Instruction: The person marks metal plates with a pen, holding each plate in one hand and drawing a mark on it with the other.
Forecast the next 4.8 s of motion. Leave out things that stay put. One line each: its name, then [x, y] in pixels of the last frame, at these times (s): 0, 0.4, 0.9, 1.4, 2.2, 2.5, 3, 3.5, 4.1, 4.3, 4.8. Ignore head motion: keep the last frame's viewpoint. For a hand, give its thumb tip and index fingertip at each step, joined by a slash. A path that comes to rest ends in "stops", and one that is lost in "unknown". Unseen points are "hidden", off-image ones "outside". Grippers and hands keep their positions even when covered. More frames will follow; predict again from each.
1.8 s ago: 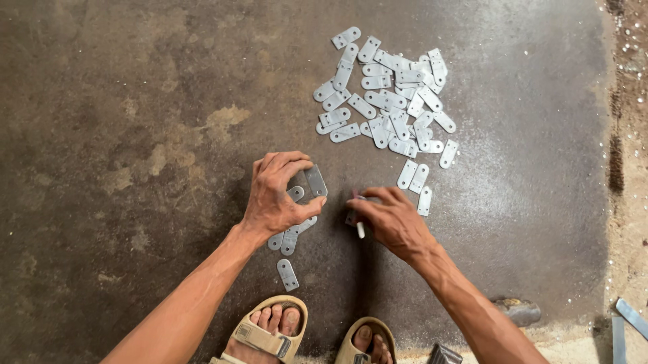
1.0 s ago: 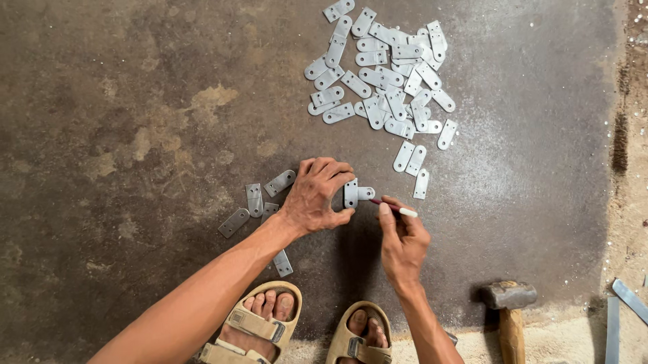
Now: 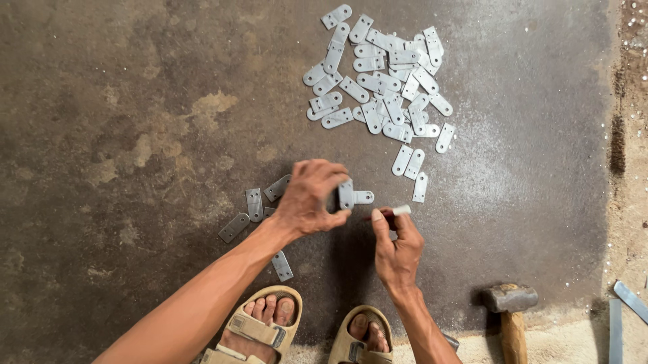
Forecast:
rounded metal plate with holes: [346, 194] [291, 162] [300, 175] [323, 186] [324, 181] [365, 188] [351, 191] [340, 194] [335, 196] [340, 223] [339, 244]
red pen with white cap: [395, 211] [367, 183] [370, 223] [366, 206] [363, 195] [461, 300] outside outside hidden hidden hidden
black scribing pen: hidden hidden hidden hidden hidden hidden hidden hidden outside [501, 322] [358, 279]
rounded metal plate with holes: [402, 160] [402, 160] [350, 205] [352, 199] [354, 181] [358, 173] stops
rounded metal plate with holes: [414, 164] [414, 164] [382, 193] [405, 185] stops
left hand: [347, 209]/[345, 176] [300, 178]/[284, 145] [307, 193]/[293, 158] [325, 206]/[319, 169] [325, 205]/[319, 167] [367, 208]/[366, 170] [346, 268]/[364, 278] [359, 282]/[373, 289] [326, 213]/[327, 182] [331, 242]/[338, 207] [354, 255]/[364, 265]
right hand: [376, 213]/[374, 212] [352, 195]/[357, 193] [368, 224]/[367, 203] [350, 208]/[360, 188] [364, 194]/[358, 174] [464, 305]/[470, 286] outside outside outside [514, 331]/[498, 307] [355, 282]/[342, 283]

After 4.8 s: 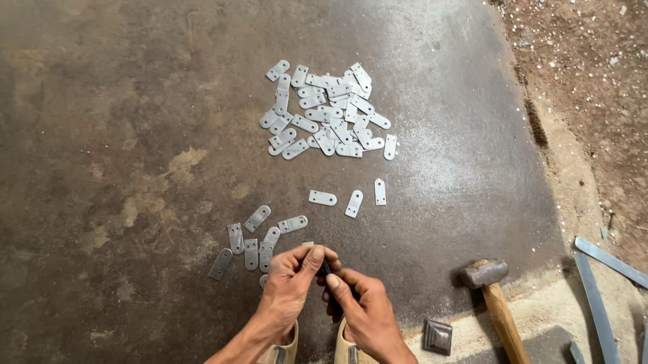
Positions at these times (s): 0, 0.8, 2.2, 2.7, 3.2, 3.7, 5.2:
rounded metal plate with holes: [309, 248] hidden [304, 255] [310, 251] [315, 248] [313, 201] [313, 192]
black scribing pen: [332, 276] [346, 260] [372, 266] [346, 210] [330, 247] [351, 203] [332, 201]
left hand: [321, 252]/[334, 262] [308, 250]/[312, 245] [307, 275]/[304, 235] [303, 273]/[312, 245] [312, 260]/[314, 235] [313, 218]/[314, 184] [310, 210]/[315, 182]
right hand: [331, 279]/[322, 286] [358, 267]/[358, 252] [375, 283]/[373, 276] [336, 213]/[341, 199] [323, 246]/[331, 231] [336, 199]/[338, 192] [323, 198]/[326, 192]

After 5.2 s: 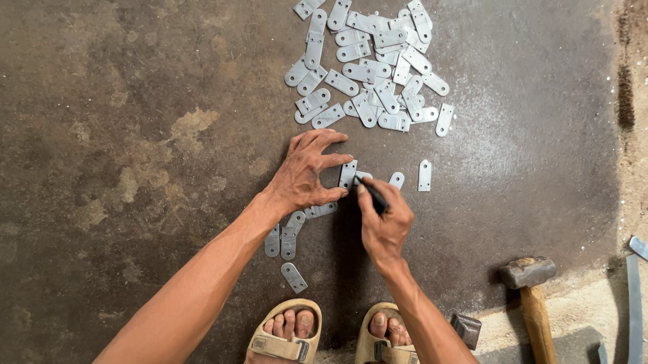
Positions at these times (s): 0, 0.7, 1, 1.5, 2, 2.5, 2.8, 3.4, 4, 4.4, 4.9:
rounded metal plate with holes: [347, 175] [281, 169] [291, 178] [349, 184] [363, 173] [364, 174] [364, 179] [333, 177] [337, 183] [377, 183] [375, 180]
black scribing pen: [372, 193] [355, 227] [409, 212] [384, 185] [407, 179] [395, 177] [416, 191] [443, 191] [386, 183] [441, 180] [408, 189]
rounded metal plate with holes: [360, 178] [323, 217] [330, 227] stops
rounded metal plate with holes: [396, 182] [396, 182] [403, 193] [367, 179] [280, 173] stops
rounded metal plate with holes: [424, 175] [424, 175] [424, 175] [424, 175] [424, 175] [424, 175] [424, 175] [431, 187] [381, 185] [316, 201] [316, 201]
left hand: [341, 197]/[352, 163] [288, 189]/[270, 154] [296, 204]/[278, 169] [348, 203]/[343, 166] [364, 195]/[360, 157] [364, 195]/[362, 160] [368, 194]/[359, 160] [340, 197]/[325, 162] [341, 205]/[329, 171] [374, 203]/[377, 166] [373, 201]/[374, 164]
right hand: [362, 188]/[366, 179] [341, 226]/[338, 214] [403, 216]/[398, 196] [371, 192]/[379, 168] [397, 179]/[396, 171] [385, 178]/[383, 171] [410, 192]/[405, 199] [440, 194]/[434, 176] [386, 191]/[381, 171] [428, 184]/[429, 171] [397, 187]/[396, 178]

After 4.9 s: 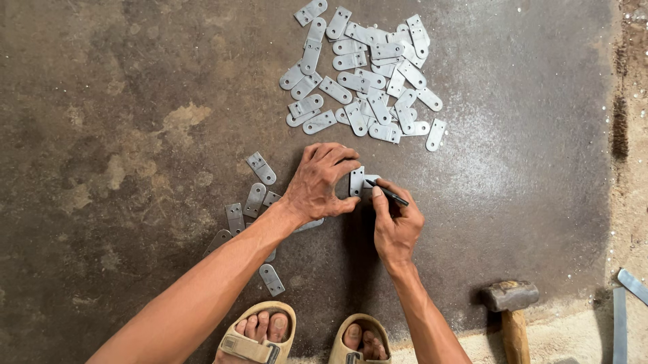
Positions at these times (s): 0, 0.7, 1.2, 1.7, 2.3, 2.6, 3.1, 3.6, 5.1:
rounded metal plate with holes: [356, 182] [353, 180] [267, 159] [284, 163] [358, 194] [352, 191] [351, 189] [340, 183] [360, 192]
black scribing pen: [388, 193] [403, 201] [341, 127] [373, 203] [419, 200] [392, 202] [381, 193] [389, 201] [403, 199]
rounded metal plate with holes: [319, 122] [319, 122] [318, 127] [343, 197] [365, 191] stops
left hand: [354, 203]/[356, 166] [354, 195]/[351, 161] [274, 178]/[254, 145] [289, 186]/[273, 151] [356, 214]/[358, 177] [351, 211]/[350, 174] [348, 210]/[350, 173] [344, 200]/[337, 166] [361, 213]/[356, 176]
right hand: [377, 191]/[377, 182] [391, 198]/[388, 202] [329, 131]/[329, 114] [354, 215]/[361, 189] [405, 202]/[403, 191] [380, 199]/[379, 189] [370, 193]/[370, 184] [376, 200]/[380, 193] [397, 202]/[394, 191]

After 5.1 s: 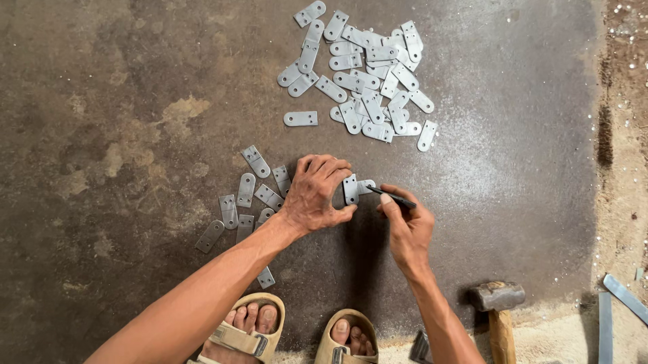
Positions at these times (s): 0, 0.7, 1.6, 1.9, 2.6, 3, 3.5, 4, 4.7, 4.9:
rounded metal plate with holes: [350, 189] [350, 191] [252, 165] [285, 172] [322, 194] [370, 198] [368, 192] [366, 190] [326, 224] [334, 246]
black scribing pen: [392, 196] [384, 205] [315, 168] [394, 197] [372, 193] [426, 215] [401, 200] [395, 198] [386, 146] [351, 126]
rounded metal plate with holes: [301, 118] [301, 118] [322, 153] [390, 214] [373, 200] [316, 190] stops
left hand: [351, 210]/[347, 174] [352, 210]/[348, 175] [262, 185]/[240, 153] [292, 192]/[276, 159] [324, 218]/[317, 181] [368, 217]/[370, 182] [365, 212]/[368, 176] [364, 210]/[367, 176] [324, 242]/[323, 203] [332, 264]/[332, 228]
right hand: [386, 199]/[383, 188] [378, 205]/[376, 198] [324, 176]/[298, 157] [366, 211]/[382, 191] [372, 210]/[369, 187] [419, 219]/[418, 206] [395, 202]/[394, 191] [389, 201]/[388, 192] [373, 141]/[378, 135] [345, 128]/[349, 114]

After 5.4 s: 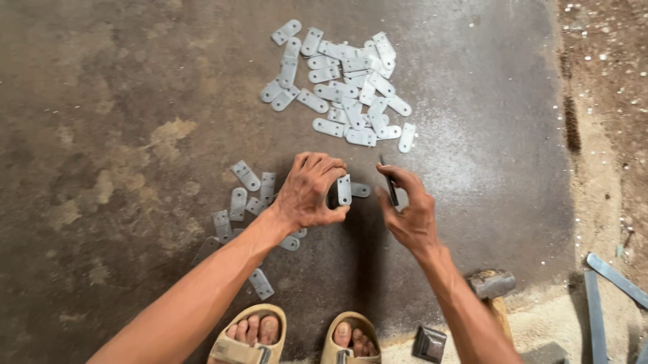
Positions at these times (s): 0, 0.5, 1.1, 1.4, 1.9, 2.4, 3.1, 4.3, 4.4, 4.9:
rounded metal plate with holes: [344, 190] [347, 186] [347, 186] [346, 187] [322, 237] [322, 237] [322, 237] [322, 237] [322, 237] [318, 230]
black scribing pen: [390, 182] [388, 196] [373, 190] [383, 204] [420, 201] hidden hidden [355, 160] [355, 175] [345, 261]
rounded metal plate with holes: [358, 190] [358, 190] [358, 190] [358, 190] [358, 190] [358, 190] [358, 190] [358, 190] [358, 190] [337, 255]
rounded metal plate with holes: [361, 138] [361, 138] [361, 138] [361, 138] [361, 138] [361, 138] [361, 138] [354, 133] [350, 157] [363, 195]
left hand: [344, 209]/[342, 173] [345, 204]/[350, 169] [344, 203]/[349, 170] [346, 203]/[347, 168] [291, 246]/[257, 190] [321, 314]/[311, 277] [326, 287]/[322, 265] [317, 253]/[318, 227] [318, 247]/[316, 227] [318, 241]/[311, 225]
right hand: [380, 190]/[384, 169] [378, 197]/[381, 187] [365, 191]/[367, 184] [375, 202]/[374, 200] [415, 203]/[401, 200] [415, 228]/[409, 218] [373, 245]/[374, 229] [351, 168]/[356, 140] [353, 182]/[352, 159] [333, 262]/[345, 240]

